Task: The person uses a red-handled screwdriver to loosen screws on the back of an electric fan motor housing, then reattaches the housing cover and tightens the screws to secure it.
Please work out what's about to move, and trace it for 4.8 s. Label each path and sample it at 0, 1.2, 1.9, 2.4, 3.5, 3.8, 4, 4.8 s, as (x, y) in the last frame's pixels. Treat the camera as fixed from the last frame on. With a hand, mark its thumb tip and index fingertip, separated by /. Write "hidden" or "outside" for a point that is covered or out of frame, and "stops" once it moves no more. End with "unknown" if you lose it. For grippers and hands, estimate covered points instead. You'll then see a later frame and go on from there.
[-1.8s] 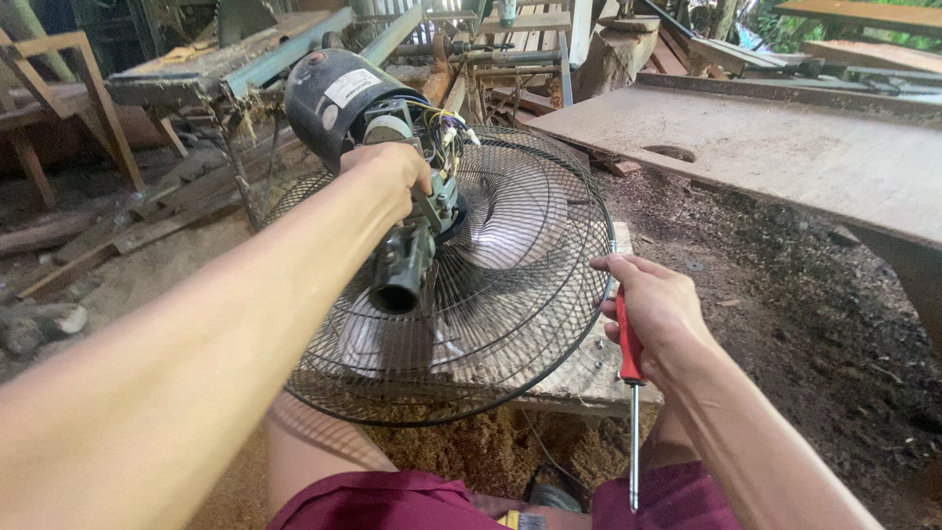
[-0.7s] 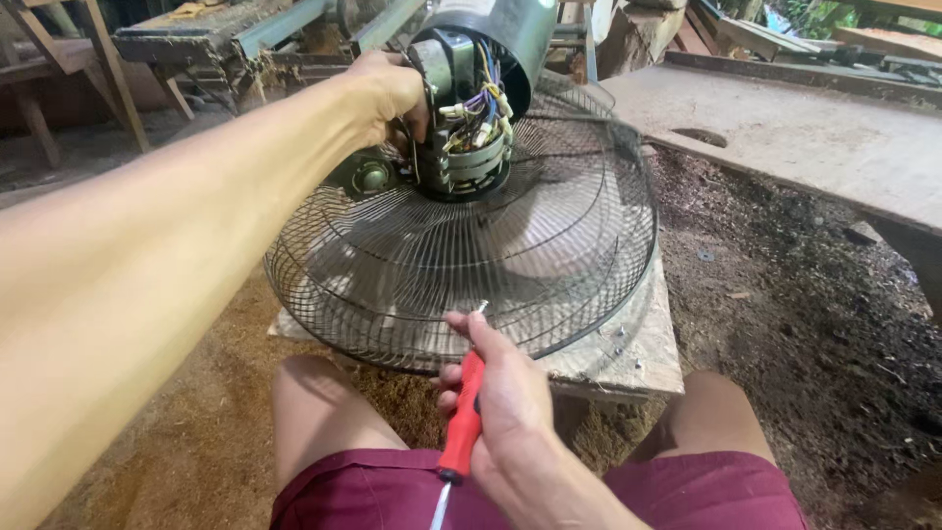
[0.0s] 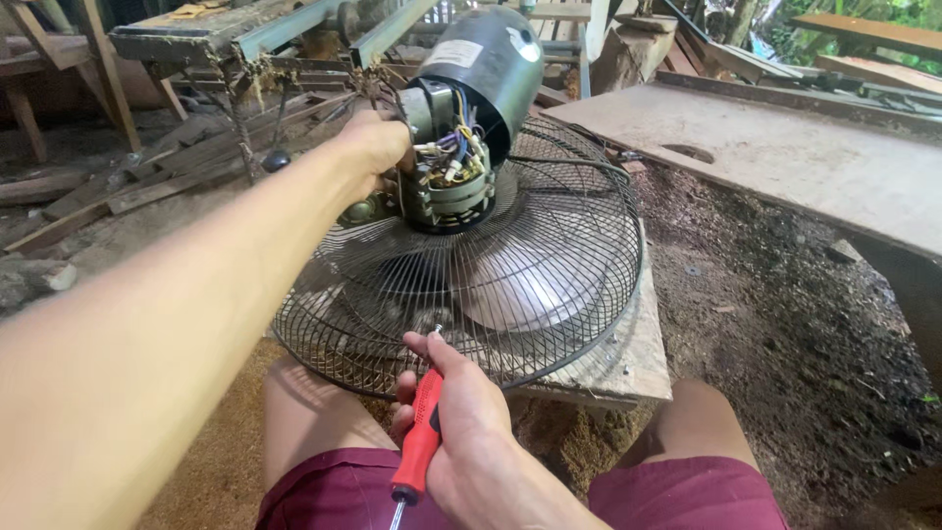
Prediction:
red-handled screwdriver: (412, 471) (468, 265) (458, 266) (460, 272) (455, 267) stops
small silver screw: (437, 330) (536, 142) hidden hidden hidden hidden hidden hidden
left hand: (425, 136)/(423, 136) (471, 272)/(477, 268) (466, 270)/(474, 275) stops
right hand: (441, 339)/(409, 342) (534, 155)/(530, 155) (510, 162)/(514, 161) (509, 162)/(514, 161) (508, 161)/(506, 155) stops

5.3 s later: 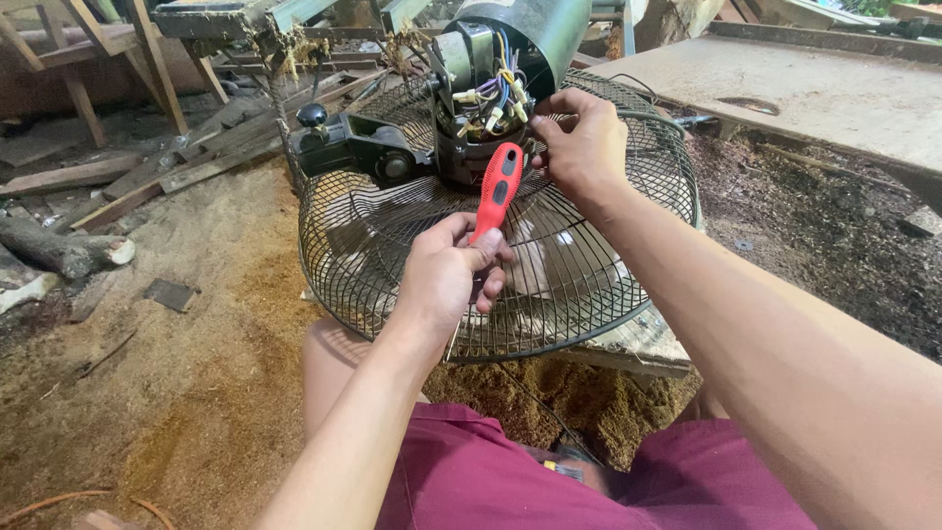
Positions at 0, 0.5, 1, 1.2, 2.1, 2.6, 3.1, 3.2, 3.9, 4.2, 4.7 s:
right hand: (535, 119)/(537, 112) (538, 122)/(536, 117) (538, 115)/(538, 112) (535, 118)/(541, 121) (564, 128)/(538, 122) (530, 120)/(537, 118) stops

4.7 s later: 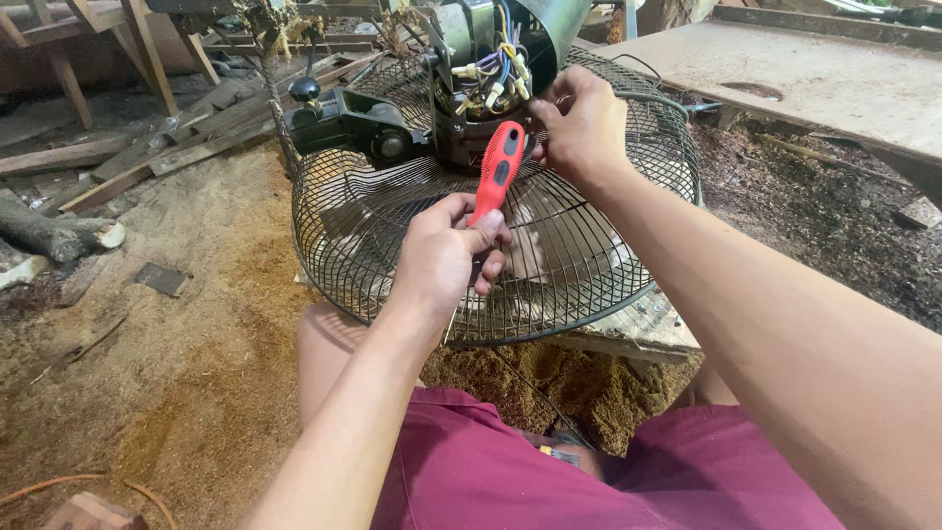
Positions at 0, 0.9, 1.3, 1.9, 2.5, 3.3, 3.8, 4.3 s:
red-handled screwdriver: (486, 208) (547, 102) (550, 88) (589, 63) outside outside outside outside
left hand: (496, 213)/(503, 214) (558, 121)/(563, 117) (549, 110)/(553, 114) (546, 135)/(541, 125) (533, 157)/(539, 127) (532, 158)/(542, 136) stops
right hand: (535, 104)/(543, 105) (571, 70)/(540, 113) (568, 39)/(550, 77) outside/(596, 34) outside outside outside outside

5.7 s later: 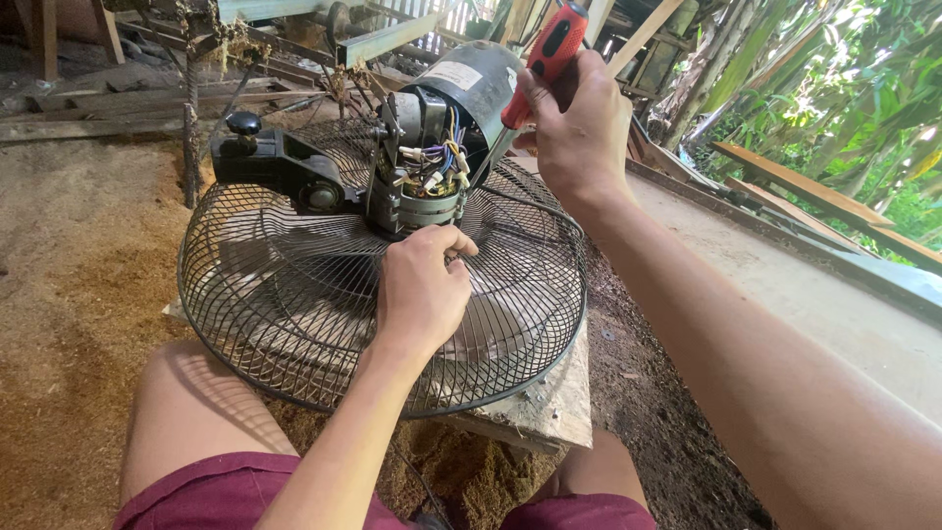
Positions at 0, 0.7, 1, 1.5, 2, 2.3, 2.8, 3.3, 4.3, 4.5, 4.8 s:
red-handled screwdriver: (518, 110) (517, 108) (510, 106) (517, 104) (516, 109) (509, 107) (492, 106) (503, 102) stops
left hand: (457, 264)/(468, 252) (459, 264)/(469, 254) (462, 264)/(469, 254) (459, 264)/(470, 254) (459, 264)/(470, 255) (459, 263)/(469, 255) (458, 265)/(469, 257) (461, 266)/(470, 258) (485, 266)/(461, 244) (486, 258)/(479, 256) (481, 218)/(484, 214)
right hand: (520, 72)/(538, 75) (522, 67)/(539, 67) (517, 68)/(534, 69) (522, 66)/(539, 65) (521, 68)/(540, 71) (513, 71)/(534, 53) (484, 64)/(534, 2) (548, 36)/outside (515, 43)/(544, 51) (525, 45)/(553, 56) (518, 31)/(532, 49)

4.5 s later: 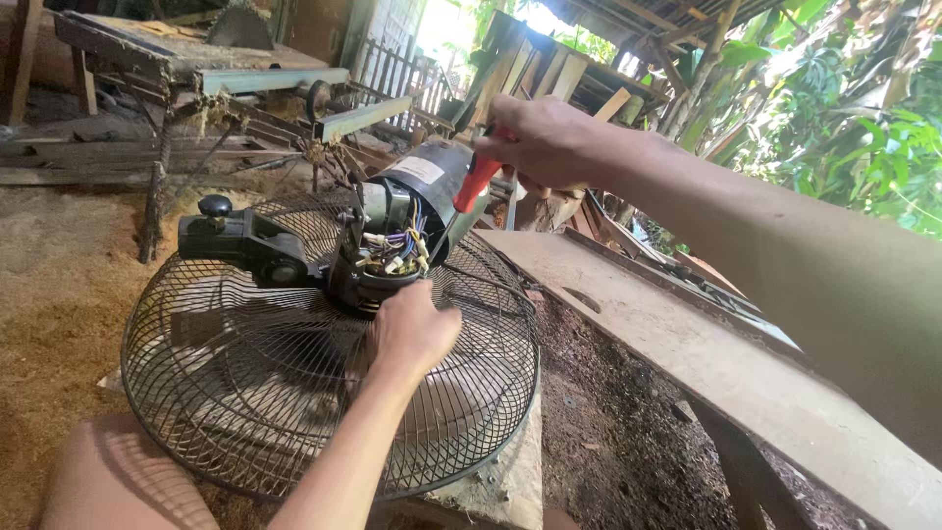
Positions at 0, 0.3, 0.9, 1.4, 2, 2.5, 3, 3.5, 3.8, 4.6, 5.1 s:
left hand: (443, 322)/(437, 319) (441, 283)/(444, 280) (412, 273)/(439, 268) stops
right hand: (483, 145)/(508, 152) (478, 132)/(491, 145) (493, 148)/(514, 152) (487, 144)/(516, 147) (467, 142)/(491, 148) (500, 160)/(511, 141) (475, 148)/(488, 129) (490, 155)/(497, 135) (477, 151)/(496, 159) (478, 143)/(499, 151) (477, 139)/(508, 151)

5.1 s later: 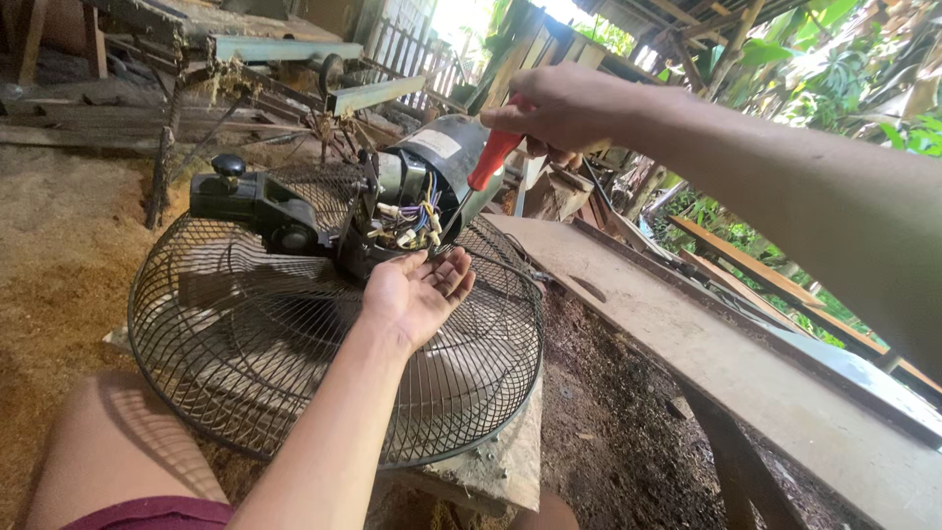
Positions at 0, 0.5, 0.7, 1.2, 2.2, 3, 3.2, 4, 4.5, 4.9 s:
right hand: (495, 121)/(526, 136) (485, 127)/(505, 130) (497, 132)/(519, 143) (497, 139)/(523, 146) (494, 162)/(510, 149) (486, 137)/(510, 122) (487, 147)/(488, 127) (485, 124)/(510, 157) (494, 124)/(509, 118) (486, 114)/(498, 119)

